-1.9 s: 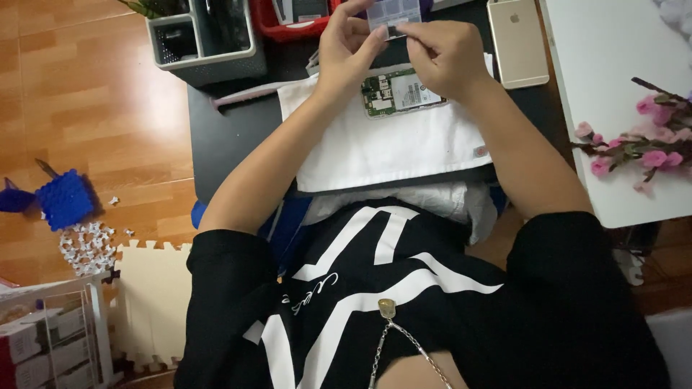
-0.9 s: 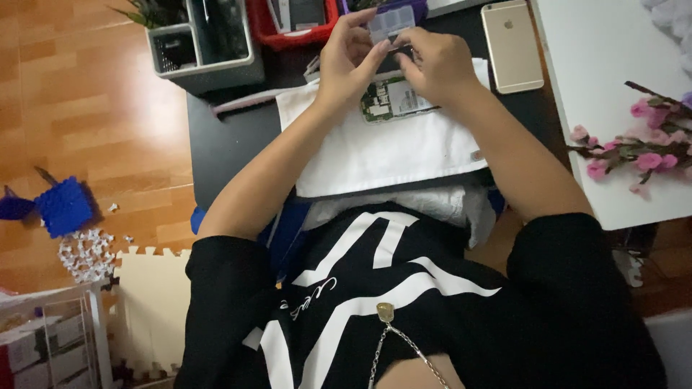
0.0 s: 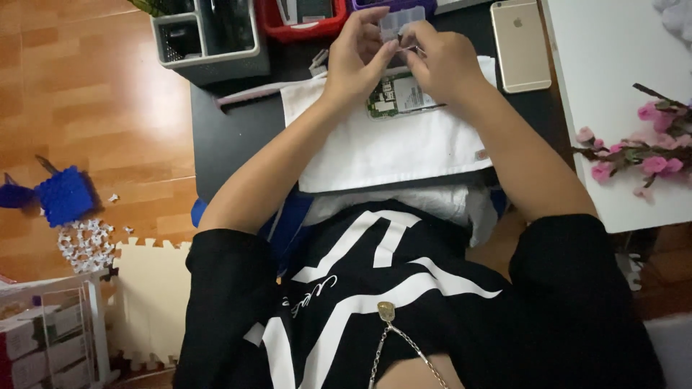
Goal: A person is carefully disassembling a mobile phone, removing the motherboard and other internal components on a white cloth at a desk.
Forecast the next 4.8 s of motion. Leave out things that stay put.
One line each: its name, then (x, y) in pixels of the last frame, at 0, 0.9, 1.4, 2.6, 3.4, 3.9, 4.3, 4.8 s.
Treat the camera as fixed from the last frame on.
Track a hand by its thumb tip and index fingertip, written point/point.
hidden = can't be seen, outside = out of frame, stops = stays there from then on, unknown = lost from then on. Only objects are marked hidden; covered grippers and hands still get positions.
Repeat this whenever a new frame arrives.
clear plastic compartment box: (401, 24) (404, 24) (398, 20) (393, 21) (391, 41) (402, 52) (402, 49) (393, 39)
small thin metal screwdriver: (411, 49) (421, 48) (423, 52) (431, 46) hidden hidden hidden (431, 50)
left hand: (395, 43)/(387, 12) (400, 48)/(389, 13) (392, 39)/(377, 9) (386, 37)/outside (381, 36)/(393, 23) (394, 46)/(402, 31) (392, 42)/(401, 29) (385, 36)/(391, 20)
right hand: (403, 54)/(405, 43) (405, 54)/(413, 47) (419, 26)/(425, 31) (404, 52)/(399, 33) (405, 44)/(403, 39) (412, 43)/(423, 47) (419, 19)/(412, 34) (441, 60)/(431, 55)

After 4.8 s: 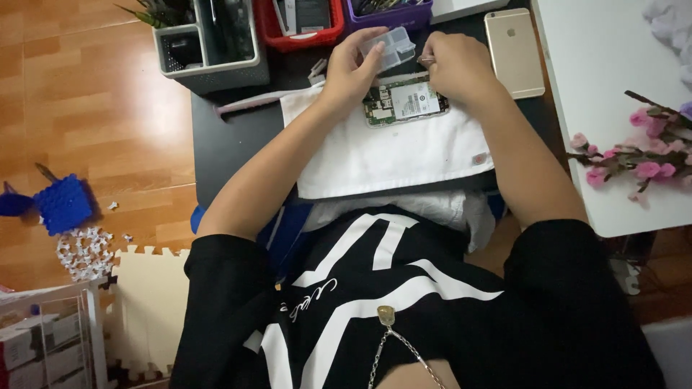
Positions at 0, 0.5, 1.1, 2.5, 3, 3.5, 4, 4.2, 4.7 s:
clear plastic compartment box: (389, 49) (387, 46) (384, 44) (386, 47) (392, 49) (415, 42) (409, 42) stops
opened phone with exposed motherboard: (407, 102) (407, 102) (407, 102) (407, 102) (407, 102) (404, 101) (404, 100) (417, 92) (435, 92)
small thin metal screwdriver: (427, 58) (421, 60) hidden (441, 52) hidden hidden hidden hidden (439, 29)
left hand: (382, 46)/(387, 30) (379, 44)/(385, 29) (376, 43)/(379, 24) (379, 44)/(386, 28) (387, 48)/(391, 31) (383, 125)/(381, 77) (383, 133)/(363, 87) (398, 122)/(386, 74) (395, 101)/(390, 82)
right hand: (436, 69)/(427, 64) (422, 53)/(421, 51) (401, 129)/(399, 119) (421, 31)/(428, 37) (408, 51)/(411, 70) (435, 32)/(452, 61) (428, 17)/(427, 47) (405, 50)/(422, 60) (424, 29)/(416, 66)

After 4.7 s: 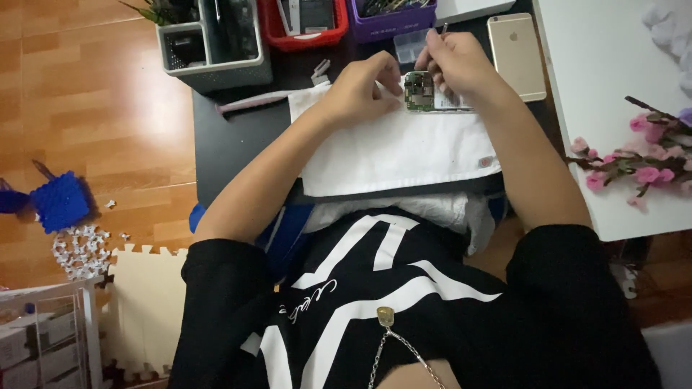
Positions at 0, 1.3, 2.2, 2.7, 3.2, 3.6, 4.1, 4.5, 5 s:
opened phone with exposed motherboard: (440, 94) (438, 99) (441, 90) (446, 89) (432, 113) stops
left hand: (398, 103)/(395, 84) (409, 113)/(403, 77) (413, 115)/(408, 72) (419, 92)/(424, 64) (404, 77)/(416, 74) stops
right hand: (429, 31)/(420, 69) (414, 52)/(412, 80) (446, 20)/(451, 38) (467, 3)/(452, 35) (436, 25)/(426, 56) (416, 43)/(419, 67) (409, 49)/(421, 74) stops

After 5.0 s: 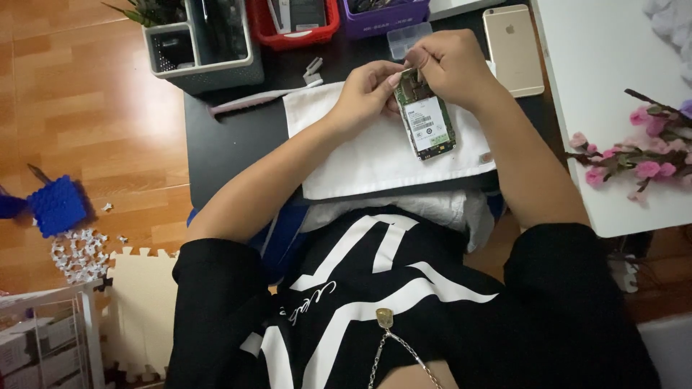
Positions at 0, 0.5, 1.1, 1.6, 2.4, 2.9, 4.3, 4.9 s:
opened phone with exposed motherboard: (424, 113) (428, 115) (429, 95) (430, 98) (420, 107) (420, 107) (417, 111) (416, 111)
left hand: (398, 75)/(408, 71) (398, 71)/(408, 69) (392, 74)/(400, 74) (392, 112)/(382, 113) (390, 124)/(369, 108) (389, 124)/(370, 108) (409, 100)/(399, 105) (409, 97)/(390, 107)
right hand: (407, 49)/(414, 69) (401, 61)/(386, 29) (411, 37)/(415, 33) (402, 59)/(411, 59) (394, 88)/(406, 87) (395, 89)/(405, 88) (392, 101)/(397, 99) (390, 92)/(399, 89)

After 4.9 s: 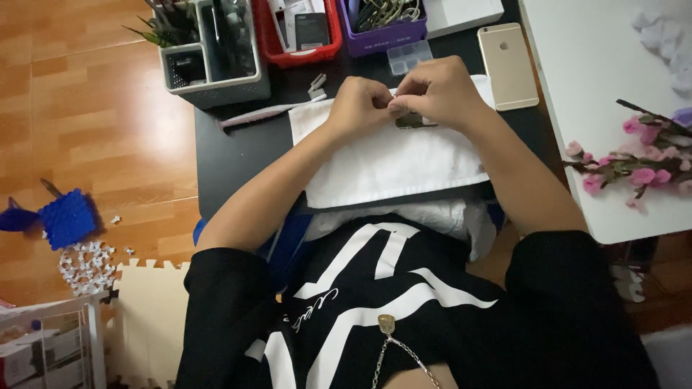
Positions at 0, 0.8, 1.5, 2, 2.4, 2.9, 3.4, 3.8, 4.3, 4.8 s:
left hand: (408, 106)/(390, 116) (396, 105)/(381, 115) (393, 123)/(385, 114) stops
right hand: (390, 102)/(399, 99) (392, 104)/(394, 97) (408, 95)/(404, 100) (413, 94)/(406, 101) (413, 94)/(408, 102) (408, 95)/(406, 103) (413, 94)/(407, 103) (399, 101)/(403, 105) (395, 102)/(407, 102) (392, 98)/(404, 96)

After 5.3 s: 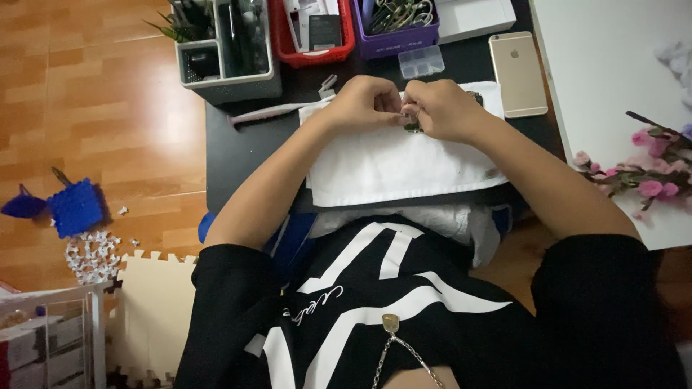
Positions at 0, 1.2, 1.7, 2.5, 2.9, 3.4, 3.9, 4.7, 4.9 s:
right hand: (406, 104)/(412, 109) (396, 115)/(401, 111) (406, 105)/(416, 112) (415, 103)/(416, 114) (422, 103)/(419, 114) (415, 101)/(424, 111) stops

